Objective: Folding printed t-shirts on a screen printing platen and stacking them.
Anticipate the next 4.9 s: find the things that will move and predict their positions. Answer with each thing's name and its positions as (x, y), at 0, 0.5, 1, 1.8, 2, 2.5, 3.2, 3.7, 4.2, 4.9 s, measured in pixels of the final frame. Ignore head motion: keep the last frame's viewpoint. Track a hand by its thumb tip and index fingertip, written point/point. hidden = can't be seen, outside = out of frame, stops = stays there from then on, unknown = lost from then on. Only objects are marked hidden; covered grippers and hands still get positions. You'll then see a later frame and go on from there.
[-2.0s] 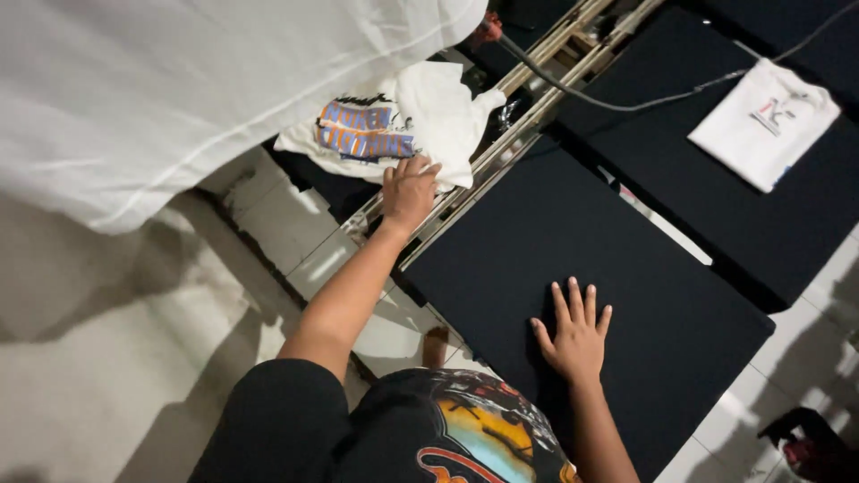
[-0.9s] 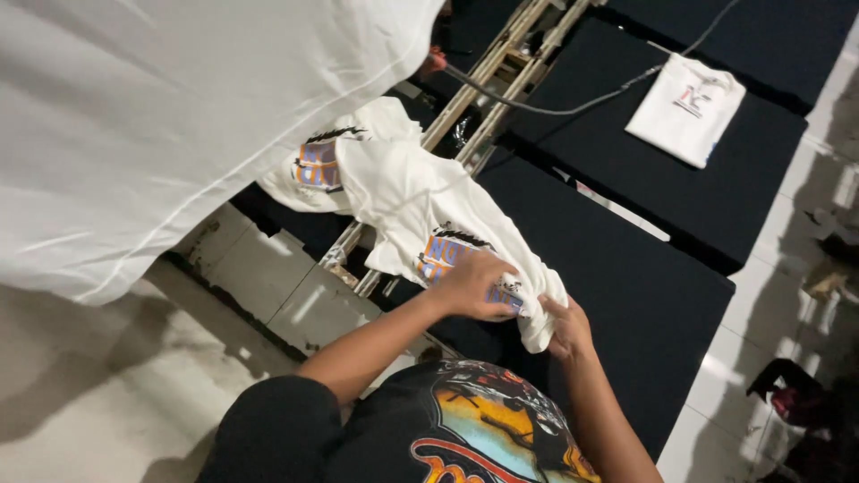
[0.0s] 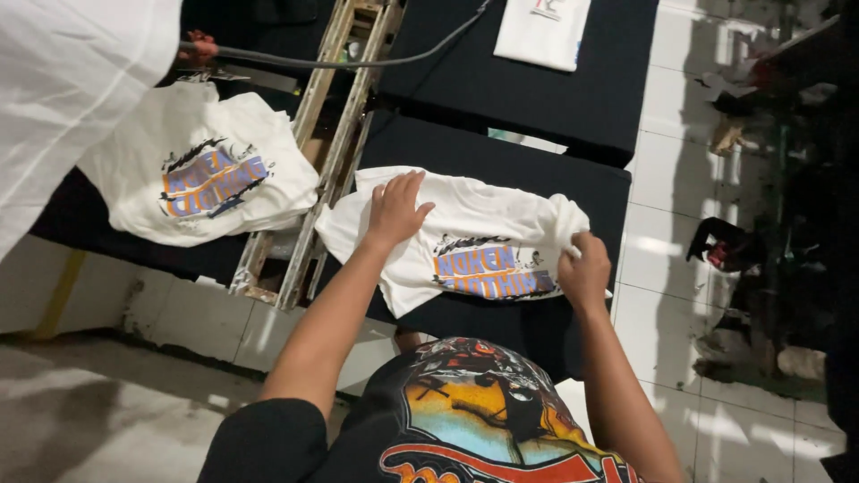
white printed t-shirt: (463, 241) (463, 241) (484, 244) (509, 244) (523, 239) (503, 240) (499, 236) (503, 237) (527, 217) (507, 203)
left hand: (431, 205)/(423, 175) (447, 204)/(443, 194) (471, 274)/(471, 271) (435, 196)/(456, 187) (442, 204)/(466, 193) (463, 275)/(461, 244) (454, 261)/(461, 242) (430, 264)/(430, 239) (451, 184)/(462, 159) (316, 88)/(313, 78)
right hand: (569, 253)/(573, 241) (598, 280)/(598, 255) (539, 259)/(533, 241) (614, 207)/(613, 200) (627, 238)/(623, 245) (531, 272)/(539, 246) (511, 280)/(520, 275) (538, 271)/(544, 263) (597, 240)/(604, 245) (511, 243)/(541, 219)

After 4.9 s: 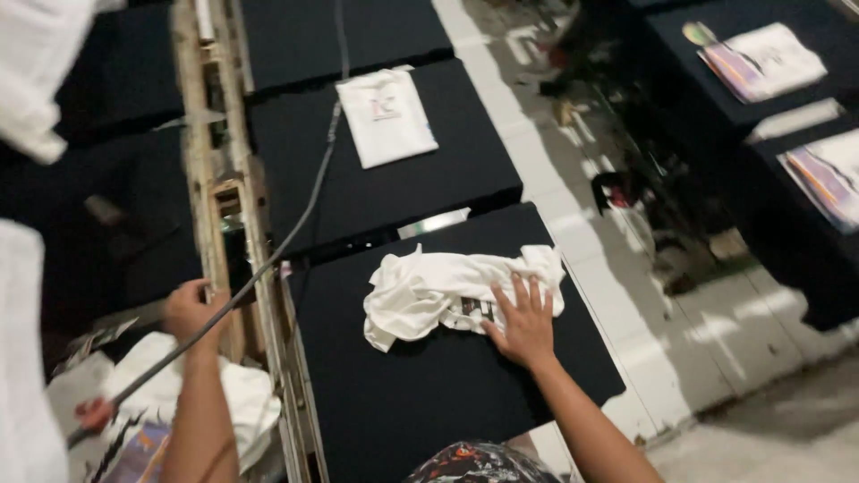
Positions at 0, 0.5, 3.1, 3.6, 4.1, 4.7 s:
white printed t-shirt: (456, 288) (457, 290) (506, 291) stops
left hand: (218, 290)/(210, 283) (181, 259)/(153, 254) unknown
right hand: (482, 320)/(493, 286) (471, 296)/(483, 257) (460, 336)/(463, 290) (450, 329)/(463, 295) (451, 329)/(462, 295) (466, 344)/(451, 306)

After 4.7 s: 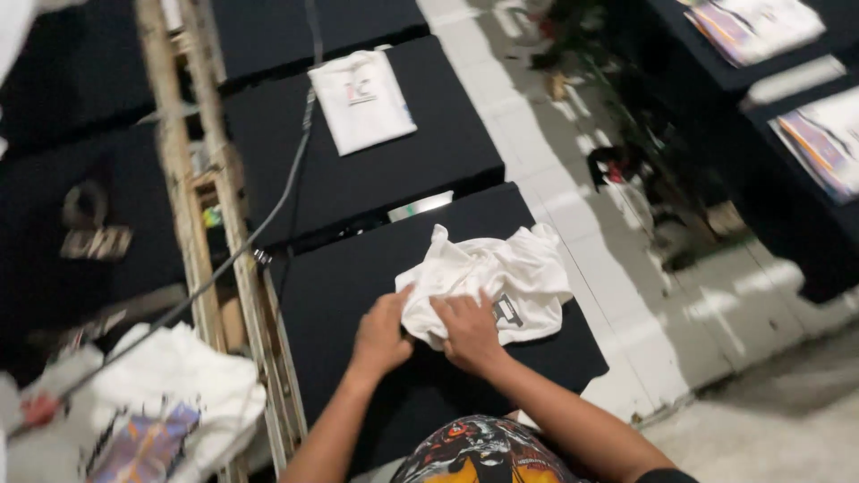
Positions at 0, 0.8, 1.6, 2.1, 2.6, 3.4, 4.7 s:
white printed t-shirt: (486, 284) (484, 292) (464, 321) (447, 331) (446, 330) (443, 336) (456, 323)
left hand: (411, 332)/(412, 286) (436, 352)/(436, 337) (363, 347)/(361, 348) (398, 382)/(383, 360) (397, 392)/(394, 373) (404, 386)/(409, 374) (433, 359)/(415, 339)
right hand: (448, 334)/(431, 297) (526, 346)/(515, 302) (567, 316)/(561, 311) (494, 391)/(489, 351) (471, 378)/(469, 373) (487, 327)/(496, 307) (486, 293)/(484, 282)

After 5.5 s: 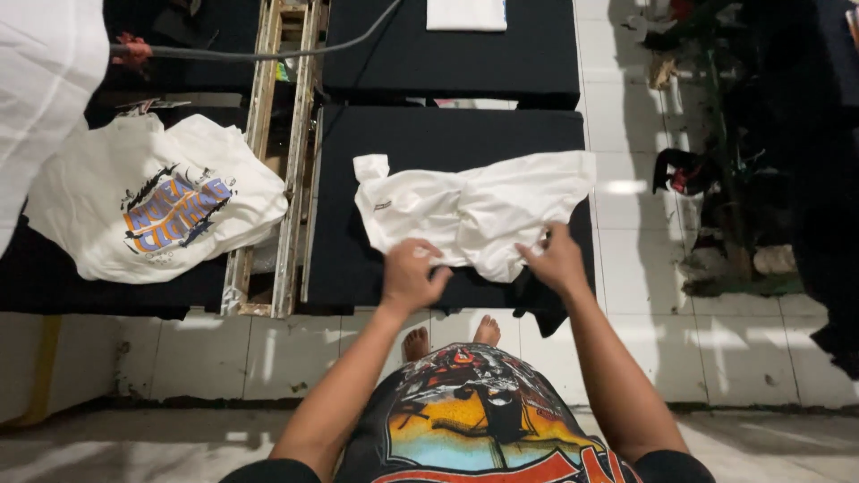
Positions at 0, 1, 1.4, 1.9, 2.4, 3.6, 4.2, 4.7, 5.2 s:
white printed t-shirt: (472, 215) (474, 228) (486, 227) (484, 219) (483, 210) (513, 219) (517, 217) (501, 220) (454, 215)
left hand: (447, 269)/(439, 261) (366, 292)/(368, 277) (394, 278)/(386, 267) (393, 274)/(390, 275) (376, 265)/(367, 249) (413, 297)/(414, 284) (428, 285)/(415, 278) (396, 261)/(391, 260) (339, 248)/(337, 254)
right hand: (520, 247)/(548, 228) (586, 253)/(587, 229) (445, 213)/(429, 188) (398, 190)/(363, 182) (477, 131)/(487, 123) (465, 199)/(450, 189) (472, 185)/(460, 187) (457, 161)/(446, 156) (365, 103)/(355, 98)

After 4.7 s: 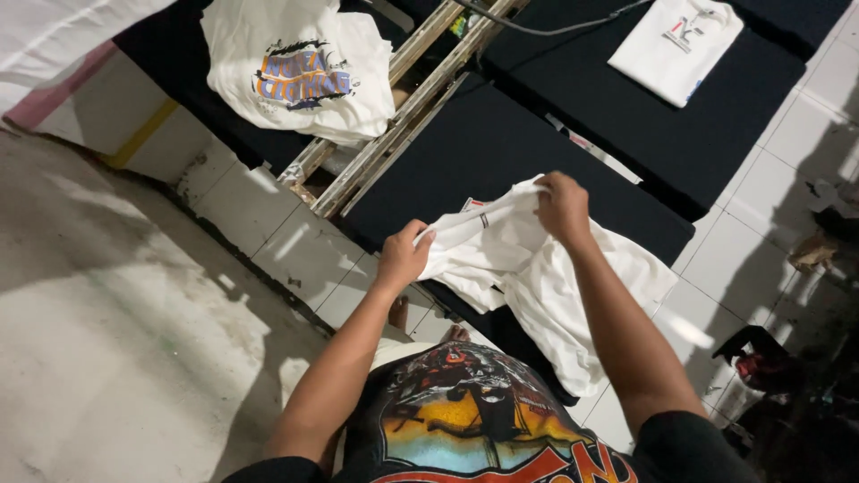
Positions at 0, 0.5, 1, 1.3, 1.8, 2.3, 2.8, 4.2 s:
white printed t-shirt: (544, 268) (506, 234) (486, 210) (485, 211) (476, 212) (467, 204) (480, 206) (503, 228)
left hand: (430, 237)/(428, 234) (393, 193)/(389, 197) (359, 183)/(361, 188) (362, 204)/(353, 196) (366, 215)/(359, 207) (348, 211)/(346, 203) (355, 221)/(342, 199) (513, 337)/(516, 316)
right hand: (543, 193)/(537, 183) (502, 91)/(496, 82) (491, 85)/(487, 73) (471, 109)/(469, 89) (439, 119)/(433, 110) (450, 87)/(448, 74) (494, 229)/(497, 207) (603, 377)/(606, 384)

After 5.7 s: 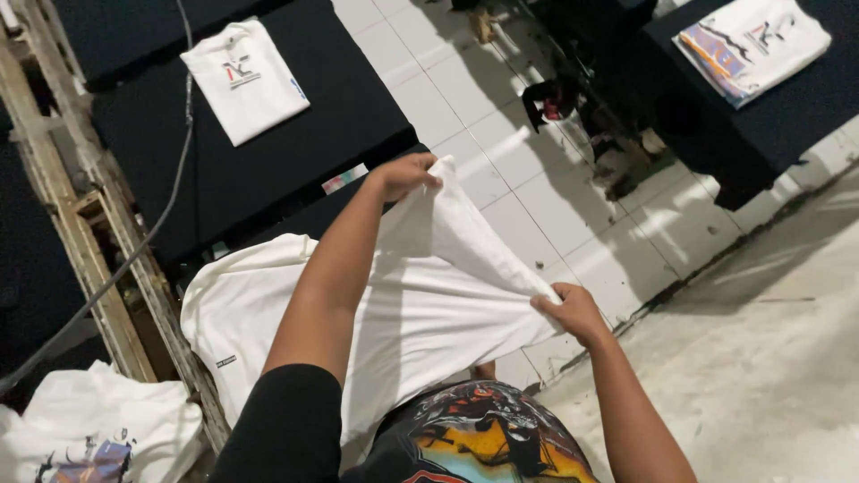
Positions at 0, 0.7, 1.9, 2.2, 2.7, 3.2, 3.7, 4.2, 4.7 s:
white printed t-shirt: (383, 302) (385, 280) (371, 305) (365, 308) (363, 313) (366, 318) (361, 317) (366, 304) (356, 301)
left hand: (443, 185)/(450, 173) (414, 128)/(418, 131) (477, 297)/(461, 257) (450, 379)/(456, 338) (417, 391)/(423, 384) (431, 413)/(428, 402) (309, 324)/(303, 309) (256, 248)/(251, 242) (198, 237)/(198, 234)
right hand: (533, 303)/(539, 298) (543, 296)/(545, 300) (550, 308)/(538, 282) (558, 307)/(544, 283) (560, 307)/(545, 281) (563, 307)/(546, 282) (465, 324)/(444, 307) (447, 324)/(437, 308) (446, 322)/(438, 306)

